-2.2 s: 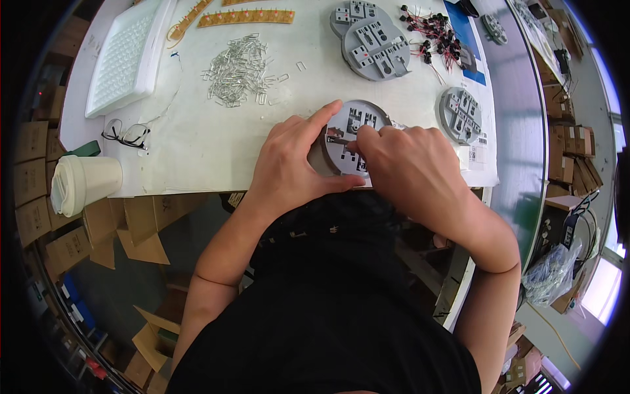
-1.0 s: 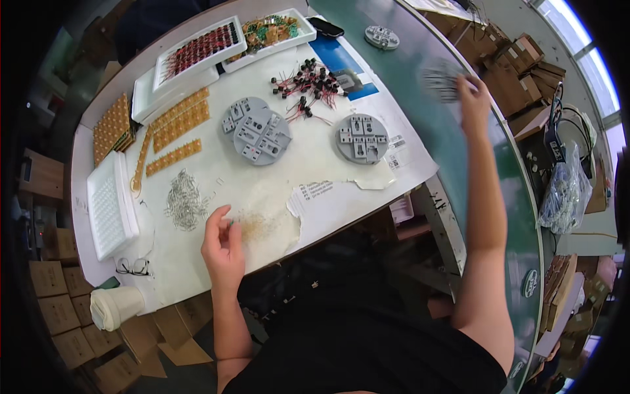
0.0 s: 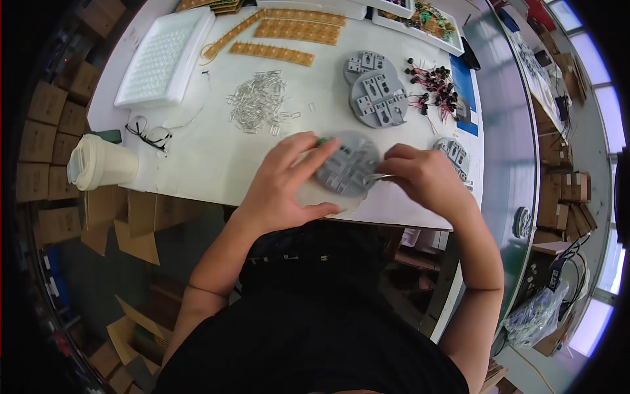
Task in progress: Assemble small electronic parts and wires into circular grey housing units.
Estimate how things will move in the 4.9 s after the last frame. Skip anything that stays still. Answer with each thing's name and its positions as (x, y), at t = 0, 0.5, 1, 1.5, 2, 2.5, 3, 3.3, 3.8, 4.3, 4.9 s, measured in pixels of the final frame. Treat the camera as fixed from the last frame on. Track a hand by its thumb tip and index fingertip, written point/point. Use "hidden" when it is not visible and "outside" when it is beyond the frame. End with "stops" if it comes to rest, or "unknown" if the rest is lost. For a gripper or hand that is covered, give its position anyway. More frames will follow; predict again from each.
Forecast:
round grey housing: (348, 164) (332, 173) (334, 172) (335, 171) (335, 172) (334, 173) (328, 172) (339, 171) (334, 174) (341, 177) (339, 177)
metal tweezers: (382, 177) (303, 105) (372, 126) (361, 119) (360, 121) (359, 175) (338, 176) (382, 190) (393, 163) (453, 100) (404, 178)
small green component: (321, 142) (323, 146) (324, 144) (323, 144) (323, 143) (327, 157) (315, 156) (324, 143) (343, 149) (348, 151) (351, 152)
black buzzer with wires: hidden hidden hidden hidden hidden hidden hidden hidden hidden (439, 111) (367, 171)
left hand: (332, 199)/(332, 148) (330, 206)/(337, 148) (329, 205)/(335, 148) (329, 202)/(334, 149) (328, 204)/(333, 149) (327, 204)/(335, 147) (316, 197)/(324, 146) (321, 151)/(327, 128) (339, 156)/(342, 142) (352, 164)/(354, 138) (355, 167)/(353, 164)
right hand: (399, 172)/(391, 164) (323, 101)/(319, 103) (359, 150)/(358, 140) (353, 150)/(359, 132) (358, 148)/(355, 130) (359, 169)/(351, 145) (349, 172)/(342, 147) (380, 162)/(380, 147) (394, 147)/(395, 132) (435, 115)/(437, 108) (367, 180)/(368, 163)

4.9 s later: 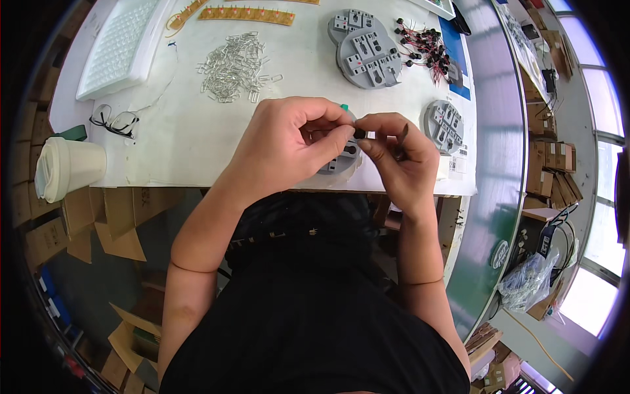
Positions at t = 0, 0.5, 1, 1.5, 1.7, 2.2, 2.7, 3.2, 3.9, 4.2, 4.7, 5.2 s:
round grey housing: (330, 143) (328, 134) (328, 141) (329, 145) (330, 145) (347, 142) (356, 138) (356, 142) (356, 143) (355, 145) (355, 146) (357, 150)
metal tweezers: (402, 141) (349, 146) (358, 153) (345, 188) (452, 165) (467, 192) (358, 141) (349, 149) (346, 150) (337, 148) (338, 148) (344, 150)
small green component: (345, 107) (345, 107) (345, 107) (345, 107) (345, 107) (338, 110) (376, 134) hidden hidden hidden hidden hidden
black buzzer with wires: (360, 134) (353, 140) (347, 146) (341, 151) (349, 153) hidden hidden hidden hidden hidden hidden hidden
left hand: (348, 130)/(345, 127) (328, 145)/(315, 146) (337, 148)/(320, 148) (331, 168)/(333, 128) (326, 170)/(335, 114) (350, 171)/(369, 94) (329, 180)/(328, 97) (342, 182)/(337, 105) (341, 183)/(339, 105) (343, 184)/(340, 105) (343, 185)/(340, 106) (317, 157)/(329, 109)
right hand: (359, 144)/(360, 126) (361, 158)/(354, 145) (360, 160)/(358, 151) (357, 172)/(354, 165) (404, 140)/(379, 152) (522, 189)/(449, 176) (372, 145)/(383, 147) (361, 155)/(380, 158) (356, 157)/(373, 158) (358, 159)/(370, 159) (370, 164)/(374, 160) (353, 156)/(369, 156)

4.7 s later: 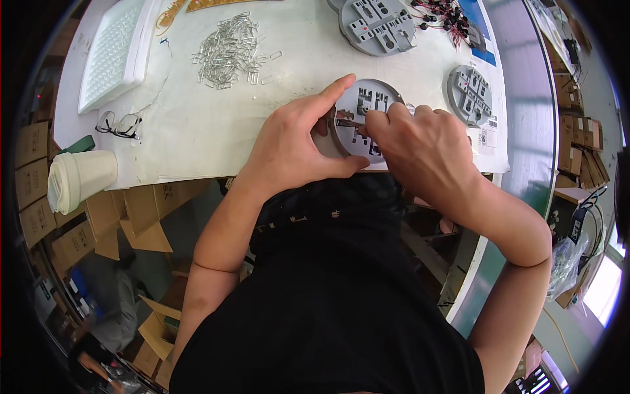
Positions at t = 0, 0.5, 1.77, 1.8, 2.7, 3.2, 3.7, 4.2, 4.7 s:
round grey housing: (369, 121) (371, 127) (551, 162) stops
round grey housing: (471, 96) (471, 96) (452, 96) (438, 96) (356, 116) (358, 118) (357, 118) (353, 119) (349, 118)
metal tweezers: (354, 124) (360, 127) (470, 128) (464, 132) outside (386, 49) (382, 49) (381, 129) (368, 135)
small green component: hidden hidden (318, 105) (318, 97) (351, 82) (337, 83) (339, 84) (339, 84) (347, 87)
left hand: (361, 165)/(351, 78) (332, 136)/(340, 83) (315, 136)/(318, 102) (323, 142)/(327, 101) (356, 160)/(372, 88) (351, 161)/(352, 88) (352, 157)/(354, 90) (349, 160)/(355, 90) (349, 104)/(349, 74)
right hand: (391, 140)/(395, 135) (371, 133)/(389, 131) (461, 138)/(464, 125) (454, 138)/(456, 126) (338, 34)/(343, 27) (371, 84)/(382, 67) (365, 84)/(375, 64) (374, 117)/(373, 99) (367, 116)/(376, 98)

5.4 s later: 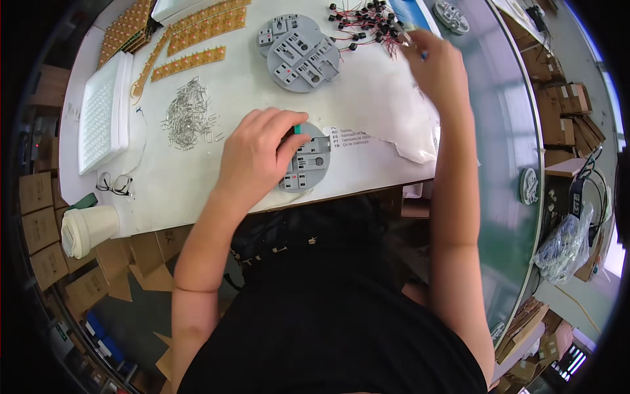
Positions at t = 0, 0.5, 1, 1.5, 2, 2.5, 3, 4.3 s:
round grey housing: (298, 157) (294, 159) (294, 159) (294, 159) (298, 159) (303, 157) (288, 142) (311, 142)
metal tweezers: (408, 38) (431, 88) (365, 135) (378, 144) (317, 171) (336, 196) (350, 124) (299, 146)
small green component: (297, 129) (288, 133) (288, 133) (288, 133) (288, 133) (288, 133) (311, 149) hidden
black buzzer with wires: (400, 39) (392, 86) (310, 145) (331, 152) (318, 160) (328, 157) hidden hidden
left hand: (304, 140)/(300, 122) (307, 137)/(295, 101) (290, 157)/(287, 147) (292, 162)/(291, 165) (298, 167)/(287, 166) (305, 183)/(297, 127) (296, 175)/(263, 116) (316, 187)/(288, 113)
right hand: (401, 52)/(405, 43) (395, 85)/(400, 85) (311, 155)/(308, 135) (332, 161)/(327, 147) (345, 166)/(330, 161) (342, 186)/(325, 158) (352, 135)/(354, 130) (321, 150)/(336, 152)

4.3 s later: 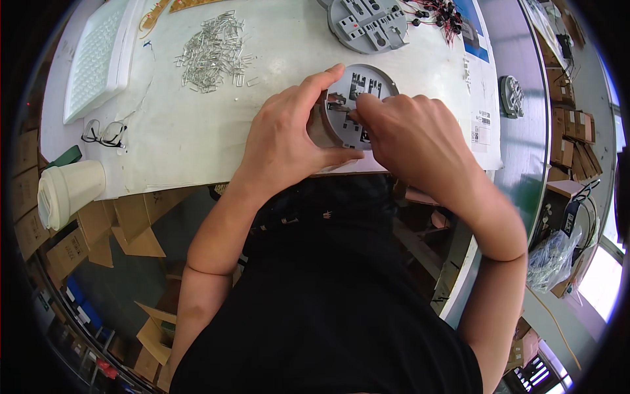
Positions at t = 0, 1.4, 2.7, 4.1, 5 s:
round grey housing: (362, 107) (553, 173) stops
round grey housing: (510, 97) (510, 97) (359, 127) (343, 116) (337, 119)
metal tweezers: (345, 109) (550, 118) (239, 68) (363, 110) (345, 139)
small green component: hidden (290, 112) (340, 96) (318, 80) (342, 84)
left hand: (354, 157)/(341, 71) (286, 112)/(291, 97) (351, 171)/(352, 101) (341, 155)/(338, 83) (334, 94)/(333, 76)
right hand: (369, 118)/(384, 123) (543, 108)/(540, 117) (269, 80)/(267, 73) (356, 116)/(349, 86) (334, 127)/(356, 79)

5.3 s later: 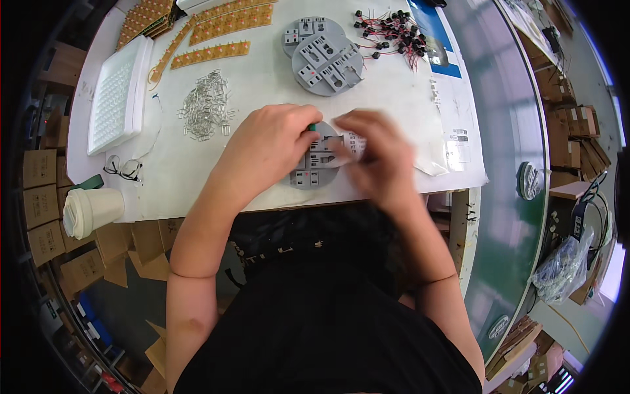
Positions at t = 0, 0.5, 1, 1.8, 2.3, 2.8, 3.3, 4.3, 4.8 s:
round grey housing: (310, 156) (310, 154) (310, 154) (313, 152) (317, 149) (318, 152) (317, 155) (298, 129) (317, 156)
metal tweezers: (341, 161) (422, 79) (384, 137) (333, 165) (339, 161) (357, 158) (341, 195) (346, 128) (323, 164)
small green component: (312, 127) (309, 127) (309, 127) (309, 127) (313, 125) (313, 130) (312, 131) (307, 119) (323, 151)
black buzzer with wires: hidden (403, 79) (334, 150) (334, 156) (340, 152) (341, 158) (334, 158) hidden hidden
left hand: (312, 137)/(313, 122) (315, 144)/(314, 102) (321, 157)/(318, 146) (315, 182)/(299, 141) (318, 180)/(298, 132) (318, 184)/(301, 135) (320, 170)/(313, 124) (304, 166)/(269, 93) (303, 195)/(296, 120)
right hand: (338, 139)/(343, 106) (401, 87)/(403, 78) (335, 162)/(334, 147) (351, 167)/(339, 158) (359, 162)/(354, 159) (352, 165)/(347, 156) (348, 179)/(340, 154) (359, 136)/(363, 132) (336, 165)/(357, 165)

